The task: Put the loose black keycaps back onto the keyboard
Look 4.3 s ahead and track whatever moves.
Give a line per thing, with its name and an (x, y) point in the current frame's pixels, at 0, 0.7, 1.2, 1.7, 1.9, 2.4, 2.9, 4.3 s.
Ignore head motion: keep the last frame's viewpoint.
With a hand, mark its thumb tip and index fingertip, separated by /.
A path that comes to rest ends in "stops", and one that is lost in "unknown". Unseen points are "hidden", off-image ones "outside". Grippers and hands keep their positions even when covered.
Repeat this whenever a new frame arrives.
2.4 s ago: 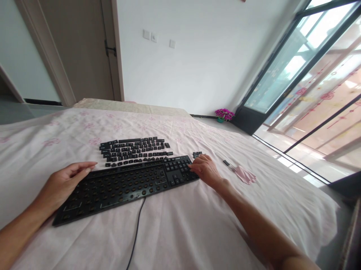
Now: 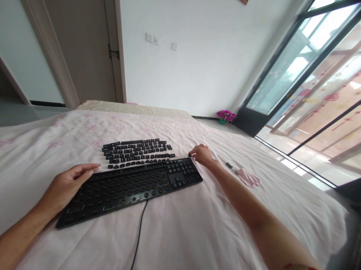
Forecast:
small black keycap: (190, 154) (190, 154) (187, 173) (185, 174) (185, 174) hidden hidden hidden
small black keycap: hidden hidden (200, 155) (200, 155) (200, 155) (200, 155) (200, 155) (191, 153)
right hand: (194, 155)/(190, 154) (191, 155)/(189, 156) (191, 176)/(186, 172) (188, 178)/(183, 176) (188, 178)/(185, 177) (194, 184)/(182, 174) (198, 183)/(182, 172) (192, 152)/(191, 152)

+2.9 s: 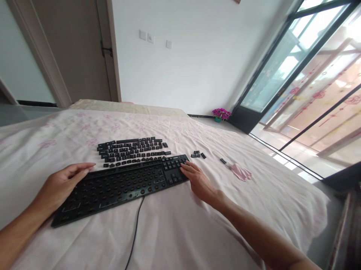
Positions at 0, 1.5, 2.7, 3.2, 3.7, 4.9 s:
small black keycap: (195, 151) (187, 151) (185, 167) (185, 168) (184, 168) hidden
right hand: (193, 178)/(178, 168) (188, 149)/(187, 149) (188, 170)/(185, 168) (187, 172)/(183, 170) (196, 178)/(182, 169) (202, 149)/(199, 148)

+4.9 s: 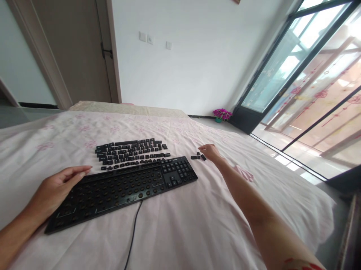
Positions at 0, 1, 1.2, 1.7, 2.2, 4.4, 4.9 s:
small black keycap: (198, 153) (185, 151) (185, 152) (189, 162) (188, 172) hidden hidden
wide black keycap: (194, 157) (194, 157) (194, 157) (194, 157) (194, 157) (190, 162) (187, 177)
right hand: (201, 150)/(199, 149) (186, 151)/(185, 150) (187, 152)/(185, 151) (190, 164)/(189, 162) (189, 175)/(188, 173) (192, 165)/(190, 162) (188, 180)/(185, 178)

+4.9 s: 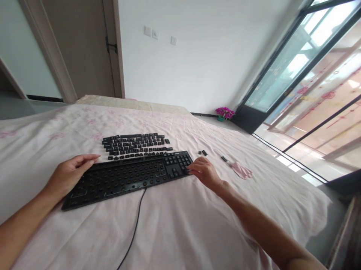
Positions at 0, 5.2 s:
small black keycap: (200, 152) (193, 171)

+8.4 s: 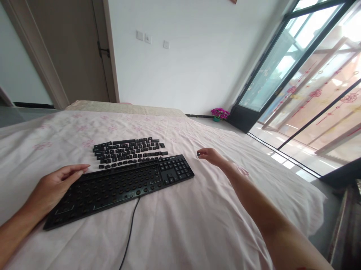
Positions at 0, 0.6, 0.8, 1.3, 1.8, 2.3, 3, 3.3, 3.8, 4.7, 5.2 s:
long black keycap: (199, 153) (191, 162) (190, 168) (191, 170) (190, 170) (189, 170) (189, 170) hidden hidden hidden hidden
right hand: (200, 157)/(197, 154) (194, 167)/(189, 161) (192, 172)/(189, 165) (193, 175)/(189, 170) (191, 174)/(190, 171) (192, 174)/(190, 174) (200, 181)/(187, 170) (202, 175)/(194, 163) (194, 166)/(192, 158) (196, 164)/(195, 159) (196, 165)/(195, 159)

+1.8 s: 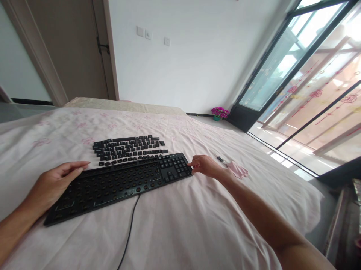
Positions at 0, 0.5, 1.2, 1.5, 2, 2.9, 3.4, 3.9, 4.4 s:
right hand: (191, 172)/(189, 169) (191, 172)/(190, 172) (199, 179)/(187, 168) (202, 173)/(194, 161) (193, 164)/(192, 157) (196, 162)/(195, 157) (196, 164)/(195, 158) (195, 164)/(194, 159) (146, 151)/(146, 152)

